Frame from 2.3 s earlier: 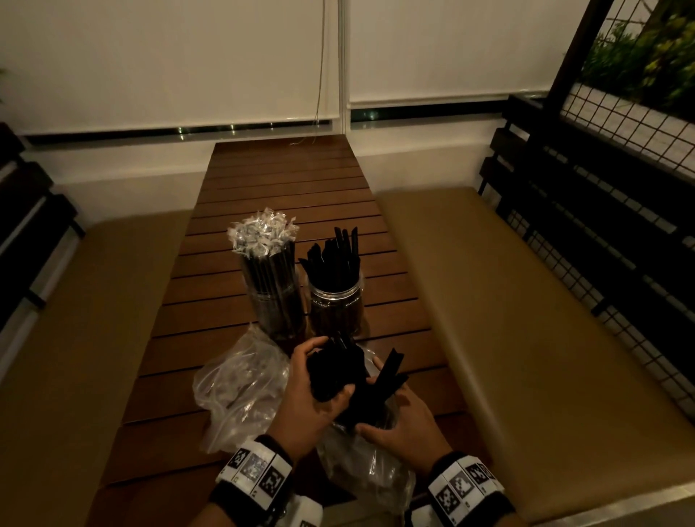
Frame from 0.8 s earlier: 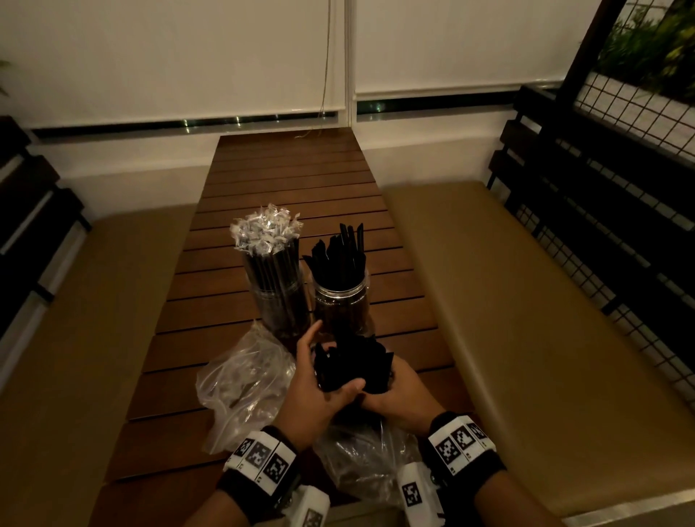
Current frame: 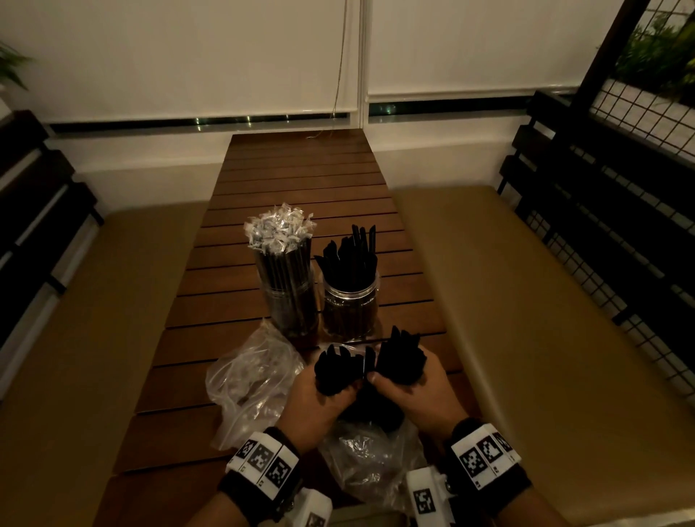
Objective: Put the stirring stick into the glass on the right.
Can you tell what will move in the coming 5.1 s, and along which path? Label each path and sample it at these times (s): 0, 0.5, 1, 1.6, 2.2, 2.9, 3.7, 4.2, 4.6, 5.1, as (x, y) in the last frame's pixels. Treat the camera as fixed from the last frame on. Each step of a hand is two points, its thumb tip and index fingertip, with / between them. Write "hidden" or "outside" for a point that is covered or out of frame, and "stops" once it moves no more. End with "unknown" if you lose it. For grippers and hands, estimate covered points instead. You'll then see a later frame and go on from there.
bundle of black stirring sticks: (393, 375) (398, 370) (428, 303) (377, 227) (366, 223) (355, 239) (355, 256) hidden hidden hidden
left hand: (360, 382)/(358, 364) (361, 384)/(357, 375) (356, 390)/(356, 373) (357, 388)/(358, 381) (357, 387)/(355, 380) (354, 387)/(354, 378) (353, 380)/(352, 379) (352, 379)/(351, 375) (353, 381)/(353, 381) (354, 383)/(350, 381)
right hand: (373, 378)/(376, 357) (376, 360)/(379, 358) (414, 280)/(417, 254) (362, 204)/(387, 190) (345, 211)/(361, 199) (332, 235)/(346, 224) (333, 243)/(359, 215) (327, 257)/(337, 230) (326, 245)/(328, 250) (338, 244)/(336, 236)

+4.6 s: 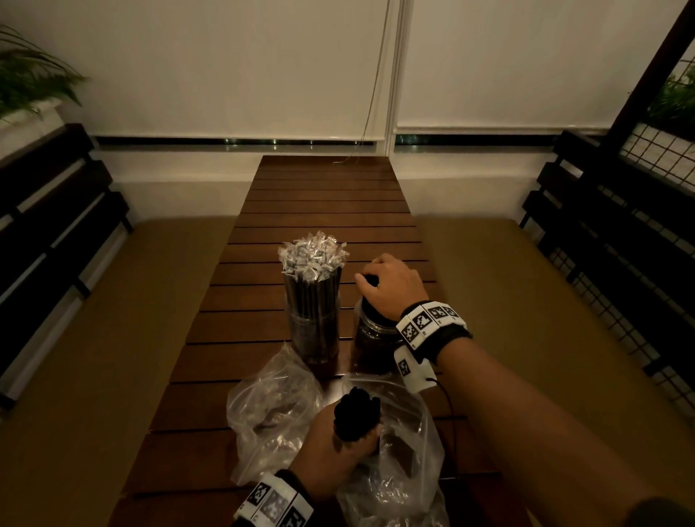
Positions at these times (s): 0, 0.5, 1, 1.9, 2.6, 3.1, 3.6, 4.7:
bundle of black stirring sticks: (356, 417) (357, 418) (366, 420) (452, 416) (498, 299) (456, 283) (443, 263) (430, 253)
left hand: (381, 423)/(379, 421) (382, 424)/(375, 420) (395, 431)/(385, 426) (368, 382)/(373, 364) (364, 332)/(352, 310) (408, 335)/(384, 285) (404, 328)/(386, 292) (400, 324)/(379, 297)
right hand: (356, 275)/(357, 279) (369, 274)/(367, 266) (373, 441)/(374, 374) (432, 386)/(438, 388) (489, 261)/(490, 260) (449, 246)/(455, 244) (430, 230)/(444, 225) (405, 221)/(424, 212)

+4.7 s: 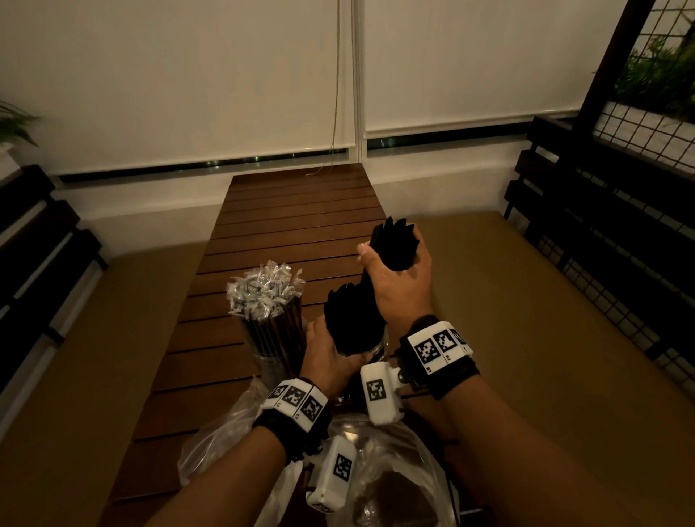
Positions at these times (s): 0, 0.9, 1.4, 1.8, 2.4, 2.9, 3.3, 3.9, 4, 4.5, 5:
bundle of black stirring sticks: (389, 272) (375, 291) (381, 288) (397, 278) (382, 287) (368, 300) hidden hidden hidden hidden hidden
left hand: (374, 348)/(351, 319) (374, 354)/(349, 332) (376, 354)/(346, 325) (368, 356)/(337, 317) (376, 349)/(347, 325) (361, 343)/(351, 335) (374, 352)/(347, 327) (372, 350)/(350, 319) (368, 350)/(340, 316) (374, 350)/(345, 317) (374, 354)/(332, 311)
right hand: (356, 241)/(379, 227) (347, 287)/(357, 275) (359, 282)/(369, 273) (369, 264)/(394, 248) (356, 277)/(365, 260) (342, 298)/(363, 276) (341, 297)/(380, 230) (320, 326)/(329, 291) (322, 320)/(326, 296) (322, 302)/(325, 279) (447, 406)/(446, 333)

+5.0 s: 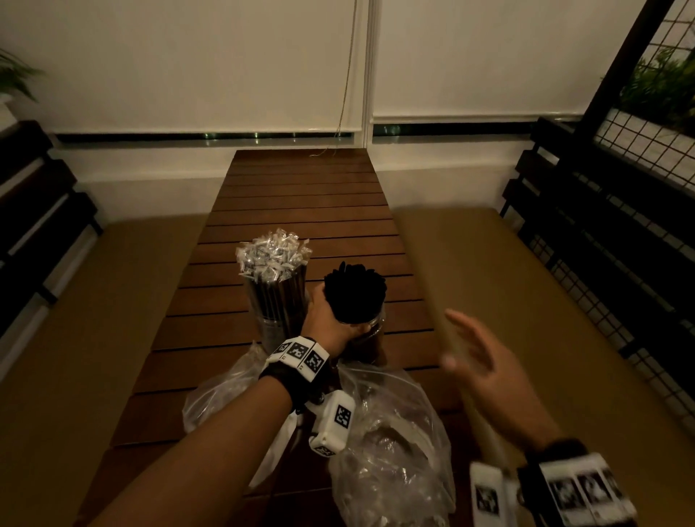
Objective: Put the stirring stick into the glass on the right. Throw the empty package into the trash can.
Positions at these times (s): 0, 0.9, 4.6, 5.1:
clear plastic zip bag: (391, 448) (365, 467) hidden hidden
crumpled clear plastic bag: (225, 400) (225, 400) (248, 416) (284, 497)
glass jar of black stirring sticks: (356, 315) (351, 329) (344, 324) (344, 324)
left hand: (371, 326)/(333, 285) (359, 369)/(328, 324) (234, 446)/(221, 424) (266, 495)/(263, 484)
right hand: (441, 364)/(443, 306) (381, 465)/(389, 465) (386, 465)/(398, 450) unknown

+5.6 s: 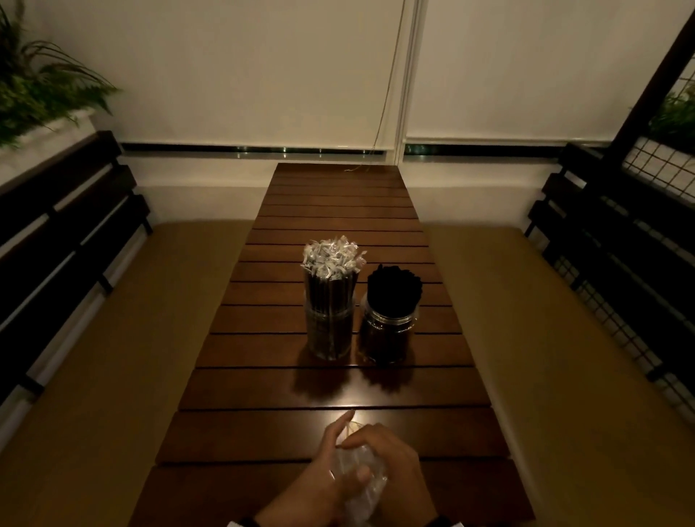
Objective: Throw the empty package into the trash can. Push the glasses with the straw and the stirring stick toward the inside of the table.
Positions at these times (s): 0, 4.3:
left hand: (357, 459)/(342, 424) (335, 319)/(312, 286)
right hand: (347, 456)/(342, 438) (378, 331)/(392, 290)

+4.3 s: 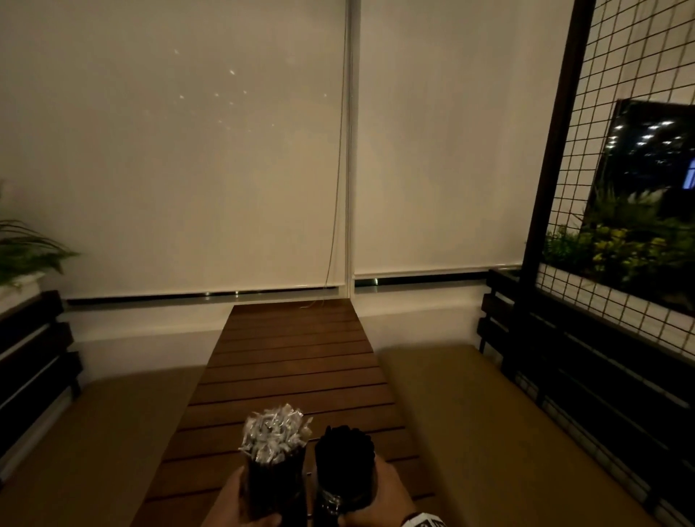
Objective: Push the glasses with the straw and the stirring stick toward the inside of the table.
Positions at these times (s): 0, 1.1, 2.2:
glass of wrapped straws: (276, 473) (271, 447) (273, 377)
glass jar of black stirring sticks: (344, 484) (326, 454) (314, 384)
left hand: (280, 513)/(257, 462) (285, 467)/(263, 418) (284, 384)/(266, 361)
right hand: (332, 522)/(346, 457) (313, 470)/(337, 426) (303, 392)/(326, 364)

